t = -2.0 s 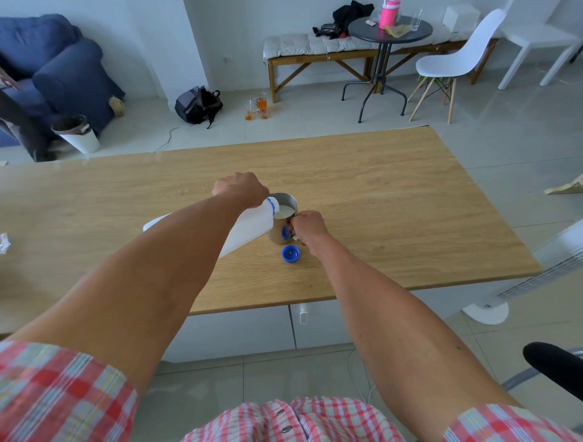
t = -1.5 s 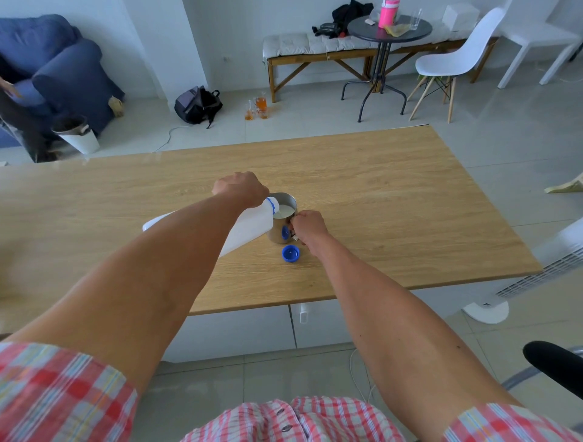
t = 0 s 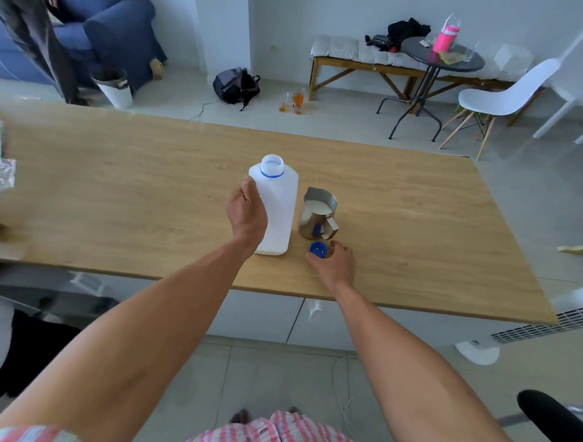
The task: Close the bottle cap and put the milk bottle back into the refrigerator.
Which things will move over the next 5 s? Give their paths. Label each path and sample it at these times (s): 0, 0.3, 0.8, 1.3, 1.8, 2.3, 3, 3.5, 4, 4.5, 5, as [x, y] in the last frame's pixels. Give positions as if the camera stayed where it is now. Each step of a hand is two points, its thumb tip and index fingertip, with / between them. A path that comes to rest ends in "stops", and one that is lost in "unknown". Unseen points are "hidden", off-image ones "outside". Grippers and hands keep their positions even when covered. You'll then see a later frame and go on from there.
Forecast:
white plastic milk bottle: [274, 208] [273, 208] [271, 209] [271, 209] [271, 209] [273, 209] [272, 209] [270, 211] [269, 206] [239, 222] [59, 350]
blue bottle cap: [318, 249] [318, 254] [296, 173] [269, 160] [268, 171] [268, 160] [267, 159] [271, 161] [266, 153] [217, 170] outside
left hand: [246, 184]/[250, 201] [247, 185]/[249, 203] [246, 188]/[252, 204] [246, 188]/[250, 205] [242, 189]/[249, 203] [243, 190]/[252, 204] [242, 191]/[250, 204] [252, 174]/[245, 205] [243, 172]/[233, 205] [203, 197]/[210, 233] outside
right hand: [306, 254]/[327, 247] [306, 257]/[319, 253] [286, 187]/[298, 168] [270, 178]/[261, 153] [259, 159]/[280, 158] [254, 159]/[292, 165] [257, 151]/[286, 168] [313, 182]/[307, 205] [290, 208]/[275, 217] [248, 215]/[238, 230] [95, 311]/[86, 339]

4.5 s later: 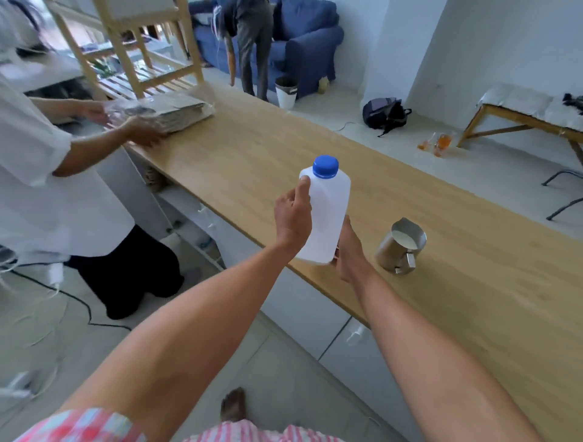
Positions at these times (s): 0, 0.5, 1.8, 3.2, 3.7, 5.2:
white plastic milk bottle: [323, 214] [178, 235] hidden hidden hidden outside
blue bottle cap: [325, 166] [152, 184] hidden hidden hidden hidden
left hand: [305, 180]/[296, 208] [129, 209]/[137, 244] unknown
right hand: [334, 214]/[321, 223] [204, 227]/[191, 243] unknown

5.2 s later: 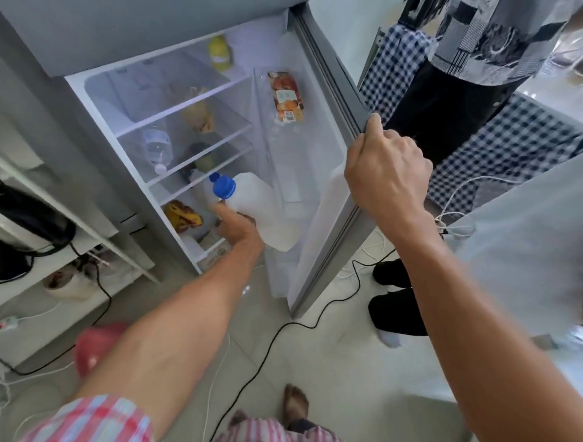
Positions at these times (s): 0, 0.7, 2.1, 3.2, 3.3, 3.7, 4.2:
white plastic milk bottle: [260, 210] [292, 230] hidden hidden hidden hidden hidden
blue bottle cap: [224, 187] [298, 193] hidden hidden hidden hidden hidden
grey lower refrigerator door: [326, 182] [329, 182] [254, 196] [245, 174] stops
left hand: [225, 199]/[239, 201] [278, 221]/[286, 226] [126, 132]/[155, 155] [160, 125]/[107, 99] [155, 119]/[105, 98] [149, 112]/[102, 94] [163, 176]/[161, 186]
right hand: [367, 133]/[379, 118] [363, 137]/[374, 125] [233, 108]/[241, 94] [190, 104]/[184, 62] [191, 101]/[181, 60] [197, 101]/[177, 59] [212, 22]/[195, 11]

